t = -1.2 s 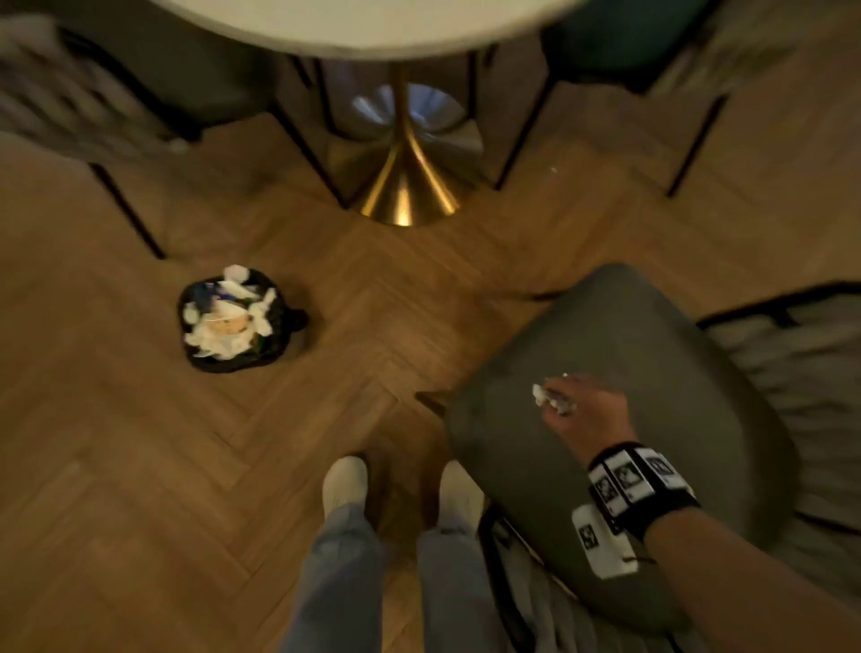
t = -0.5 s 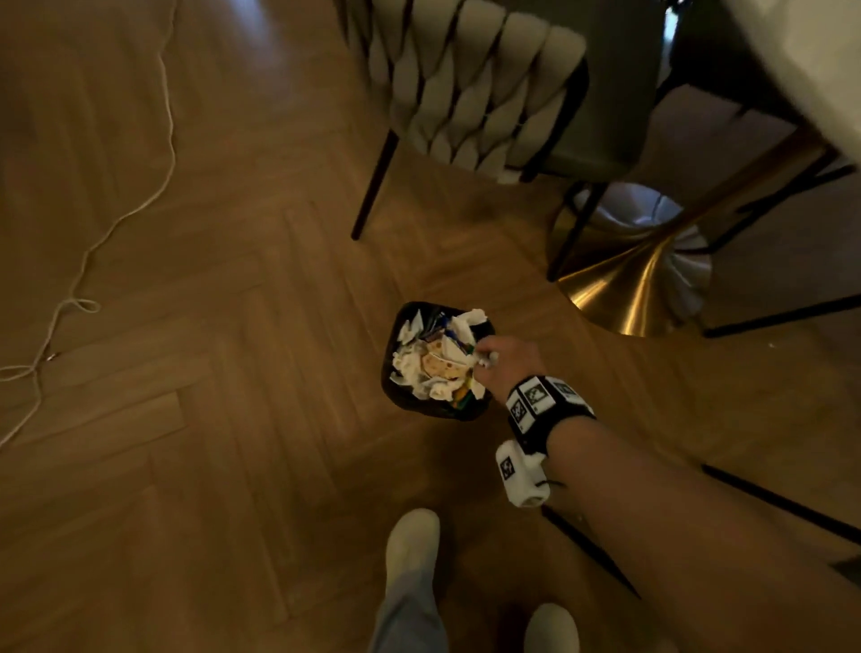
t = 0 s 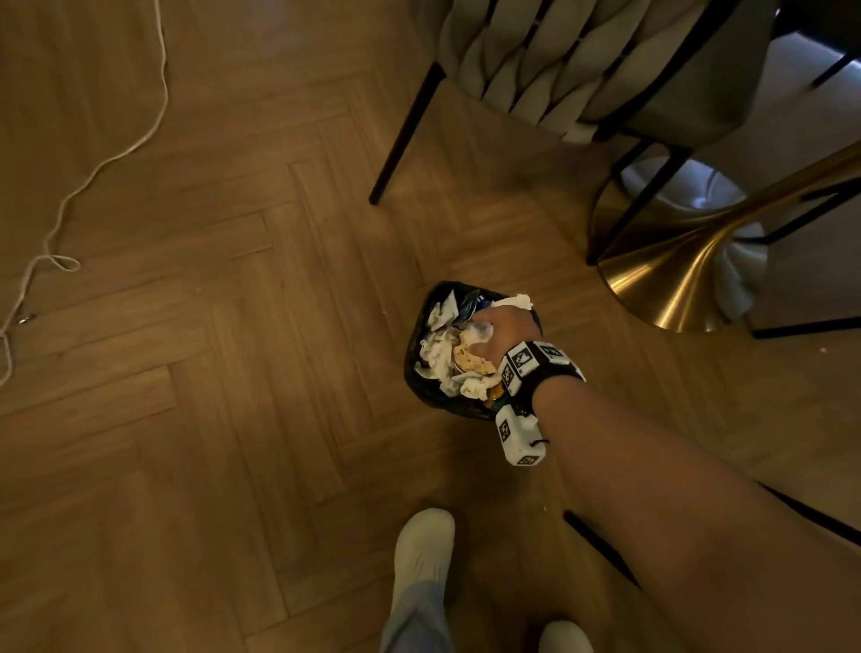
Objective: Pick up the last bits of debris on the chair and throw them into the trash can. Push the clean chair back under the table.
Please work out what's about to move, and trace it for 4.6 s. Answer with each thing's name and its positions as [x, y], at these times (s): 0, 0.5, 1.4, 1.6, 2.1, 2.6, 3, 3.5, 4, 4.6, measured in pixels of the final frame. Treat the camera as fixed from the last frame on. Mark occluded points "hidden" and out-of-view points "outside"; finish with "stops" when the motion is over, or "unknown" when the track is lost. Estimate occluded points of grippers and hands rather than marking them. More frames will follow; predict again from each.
gray cushioned chair with woven backrest: [821, 522] [821, 522] [821, 522] [821, 522] [821, 522] [821, 522] outside outside outside outside

